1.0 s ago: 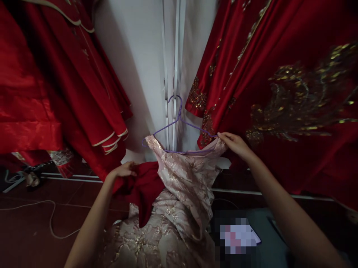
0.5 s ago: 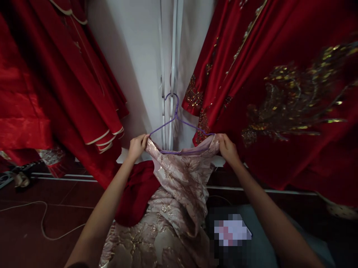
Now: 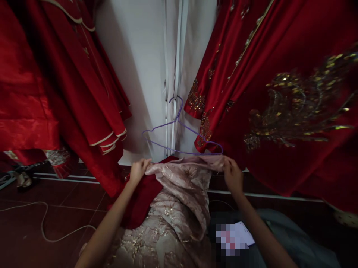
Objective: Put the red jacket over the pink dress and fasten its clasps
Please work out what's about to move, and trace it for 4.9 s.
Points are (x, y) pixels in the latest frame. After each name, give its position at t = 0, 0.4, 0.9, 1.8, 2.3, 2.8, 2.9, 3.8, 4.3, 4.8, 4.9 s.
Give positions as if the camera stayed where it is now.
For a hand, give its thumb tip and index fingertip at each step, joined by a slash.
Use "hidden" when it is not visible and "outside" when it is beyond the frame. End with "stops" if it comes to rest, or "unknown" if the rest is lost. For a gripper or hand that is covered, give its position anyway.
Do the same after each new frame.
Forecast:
red jacket with clasps: (140, 195) (140, 195) (140, 195) (140, 195) (140, 195) (140, 195) (140, 195) (136, 191) (142, 186) (141, 176) (150, 174)
left hand: (150, 160)/(149, 163) (177, 159)/(179, 158) (178, 164)/(182, 164) (164, 155)/(168, 156) (141, 152)/(143, 153) (142, 149)/(143, 152) (141, 148)/(143, 150) (132, 165)/(131, 167) (154, 134)/(153, 136) (151, 132)/(150, 133) (165, 128)/(165, 129)
right hand: (227, 162)/(223, 157) (214, 174)/(208, 170) (244, 144)/(240, 142) (211, 134)/(209, 135) (211, 131)/(211, 135) (212, 131)/(212, 135) (212, 131)/(212, 135) (207, 135)/(207, 140) (211, 137)/(210, 140) (207, 138)/(206, 143) (208, 139)/(206, 144)

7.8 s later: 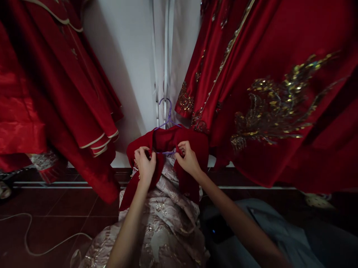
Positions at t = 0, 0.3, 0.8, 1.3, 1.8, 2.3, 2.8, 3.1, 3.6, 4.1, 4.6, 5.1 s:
red jacket with clasps: (167, 144) (171, 154) (169, 153) (169, 154) (169, 153) (169, 153) (169, 152) (169, 153) (170, 156) (169, 160) stops
left hand: (153, 152)/(150, 150) (169, 158)/(169, 152) (165, 159)/(163, 158) (168, 160)/(168, 160) (168, 162)/(169, 161) (168, 162)/(169, 161) (169, 162)/(170, 162) (170, 159)/(171, 160) (163, 160)/(168, 158) (161, 168)/(162, 169) (151, 170)/(154, 170) (153, 172)/(152, 169)
right hand: (178, 153)/(179, 149) (172, 155)/(172, 152) (170, 159)/(169, 155) (171, 155)/(169, 151) (172, 157)/(169, 150) (171, 157)/(168, 150) (172, 158)/(169, 150) (172, 158)/(172, 149) (190, 169)/(183, 169) (171, 172)/(172, 168) (157, 174)/(161, 167) (158, 173)/(161, 170)

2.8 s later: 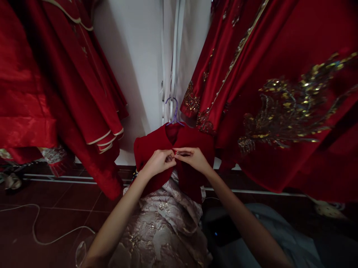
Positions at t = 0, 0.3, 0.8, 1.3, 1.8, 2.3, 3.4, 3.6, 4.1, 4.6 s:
red jacket with clasps: (174, 152) (174, 153) (174, 155) (173, 159) (172, 159) (173, 159) (173, 157) (173, 156) (173, 159) (172, 159)
left hand: (174, 161)/(175, 162) (174, 158)/(175, 159) (167, 160)/(172, 158) (165, 167)/(166, 169) (155, 169)/(158, 169) (157, 171)/(156, 168) (154, 165)/(153, 162) (154, 165)/(153, 163) (156, 186)/(152, 177) (153, 185)/(151, 178)
right hand: (176, 157)/(174, 150) (177, 158)/(177, 149) (194, 170)/(187, 169) (175, 172)/(176, 167) (161, 173)/(165, 167) (161, 172)/(165, 170) (158, 162)/(158, 160) (158, 161)/(158, 160) (176, 177)/(175, 176) (172, 188)/(175, 185)

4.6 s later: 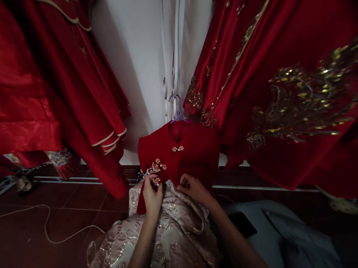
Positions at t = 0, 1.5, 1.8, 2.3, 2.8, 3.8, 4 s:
left hand: (160, 185)/(157, 178) (165, 188)/(163, 184) (167, 187)/(166, 182) (161, 189)/(158, 186) (168, 188)/(166, 185) (160, 162)/(162, 160) (160, 162)/(162, 159)
right hand: (179, 187)/(182, 184) (169, 185)/(168, 183) (170, 184)/(171, 183) (180, 178)/(176, 177) (175, 182)/(172, 179) (179, 182)/(182, 180) (180, 189)/(181, 186)

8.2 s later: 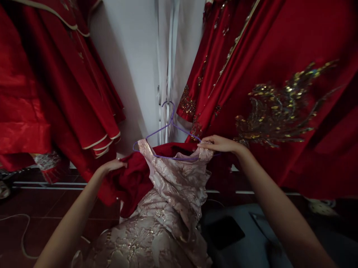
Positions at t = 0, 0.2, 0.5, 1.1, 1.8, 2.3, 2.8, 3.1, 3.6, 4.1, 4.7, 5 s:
red jacket with clasps: (136, 177) (133, 185) stops
left hand: (128, 167)/(127, 167) (132, 169)/(132, 161) (147, 140)/(149, 140) (141, 139)/(143, 140) (163, 153)/(164, 154) (175, 164)/(177, 166) (186, 166)/(188, 170) (153, 156)/(156, 158) (135, 154)/(138, 154) (134, 154)/(135, 155) (145, 143)/(147, 144) (138, 157)/(138, 158)
right hand: (200, 148)/(202, 151) (201, 143)/(199, 146) (202, 142)/(201, 143) (208, 137)/(208, 138) (209, 155)/(208, 154) (229, 144)/(231, 144) (206, 134)/(205, 134) (204, 136)/(203, 137) (206, 135)/(205, 136) (206, 135)/(206, 136) (205, 137)/(205, 138) (203, 137)/(205, 139)

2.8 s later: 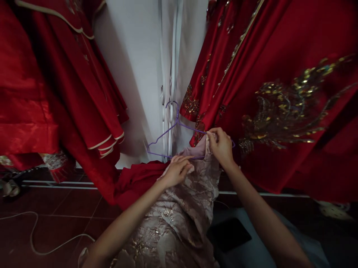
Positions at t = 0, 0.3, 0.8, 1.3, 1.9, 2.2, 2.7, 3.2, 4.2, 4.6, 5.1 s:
red jacket with clasps: (137, 182) (137, 182) (137, 182) (137, 182) (137, 182) (139, 184) (136, 184) (155, 175) (149, 163) (148, 160) (151, 157)
left hand: (191, 166)/(192, 170) (157, 156)/(160, 158) (139, 154)/(141, 154) (138, 154)/(139, 155) (149, 143)/(151, 144) (142, 157)/(141, 159) (133, 158)/(131, 160) (165, 133)/(162, 131) unknown
right hand: (210, 134)/(210, 133) (209, 136)/(208, 137) (211, 134)/(209, 135) (211, 135)/(210, 136) (209, 136)/(209, 138) (208, 137)/(209, 139) (207, 137)/(208, 139) (204, 146)/(208, 151) unknown

